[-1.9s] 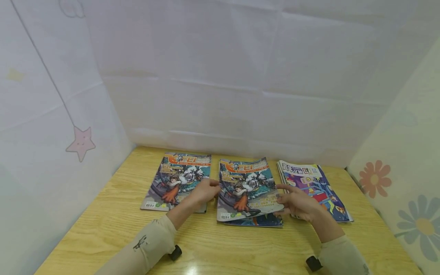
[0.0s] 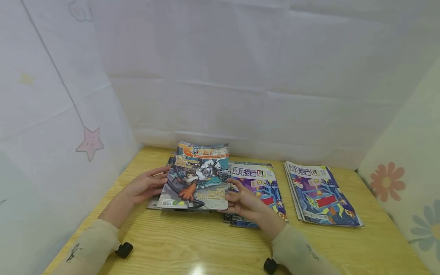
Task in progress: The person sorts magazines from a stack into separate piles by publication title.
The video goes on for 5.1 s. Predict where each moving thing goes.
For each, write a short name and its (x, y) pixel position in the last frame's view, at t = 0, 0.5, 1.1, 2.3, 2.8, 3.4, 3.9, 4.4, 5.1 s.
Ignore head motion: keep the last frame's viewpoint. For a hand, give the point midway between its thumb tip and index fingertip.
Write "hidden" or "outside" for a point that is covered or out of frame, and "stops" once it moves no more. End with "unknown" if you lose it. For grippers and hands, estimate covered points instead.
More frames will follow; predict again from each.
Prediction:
comic magazine with orange title: (197, 176) (186, 179) stops
purple magazine with white header: (255, 191) (255, 191) (255, 191) (255, 191) (255, 191) (255, 191) (259, 196) (265, 196) (267, 184)
left hand: (162, 174) (152, 178) (153, 177) (184, 170) (210, 179) (224, 185) (225, 184) (238, 183) (238, 175)
right hand: (222, 186) (208, 188) (207, 194) (267, 187) (275, 187) (275, 197) (274, 198) (277, 198) (282, 189)

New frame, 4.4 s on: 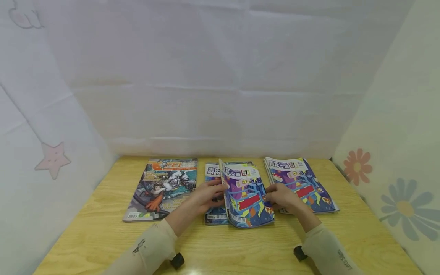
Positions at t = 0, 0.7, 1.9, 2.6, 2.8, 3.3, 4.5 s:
purple magazine with white header: (245, 193) (246, 181) (293, 178) (303, 184) stops
left hand: (219, 183) (219, 175) (261, 174) (274, 181) (273, 180) (268, 177) (209, 181)
right hand: (259, 194) (264, 185) (308, 176) (318, 183) (320, 181) (314, 170) (256, 189)

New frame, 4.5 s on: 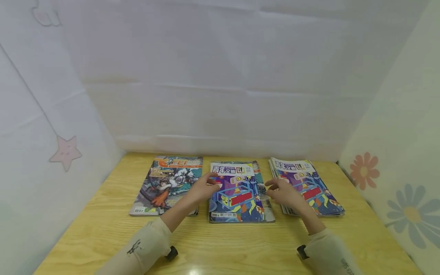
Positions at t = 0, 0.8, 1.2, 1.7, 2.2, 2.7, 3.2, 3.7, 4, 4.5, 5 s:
purple magazine with white header: (235, 192) (235, 190) (236, 190) (238, 180) (250, 173) (269, 174) (293, 179) (305, 182) (304, 182) (305, 186) (305, 187)
left hand: (214, 180) (206, 180) (209, 185) (210, 178) (222, 172) (239, 173) (263, 178) (277, 184) (279, 184) (279, 186) (267, 179)
right hand: (260, 189) (252, 192) (253, 193) (255, 183) (274, 179) (291, 188) (315, 195) (328, 193) (326, 191) (326, 192) (331, 186)

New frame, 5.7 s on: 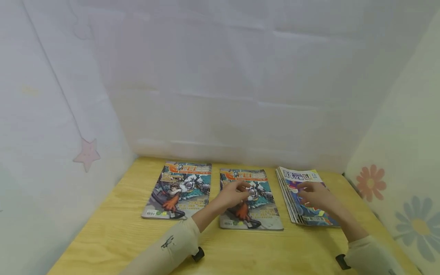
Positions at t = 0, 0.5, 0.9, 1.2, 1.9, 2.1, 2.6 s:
comic magazine with orange title: (250, 199) (250, 199) (250, 199) (250, 199) (250, 193) (250, 190) (244, 176)
left hand: (245, 190) (227, 190) (223, 188) (221, 187) (220, 189) (221, 184) (212, 174)
right hand: (291, 190) (270, 191) (269, 196) (269, 198) (268, 198) (269, 196) (266, 186)

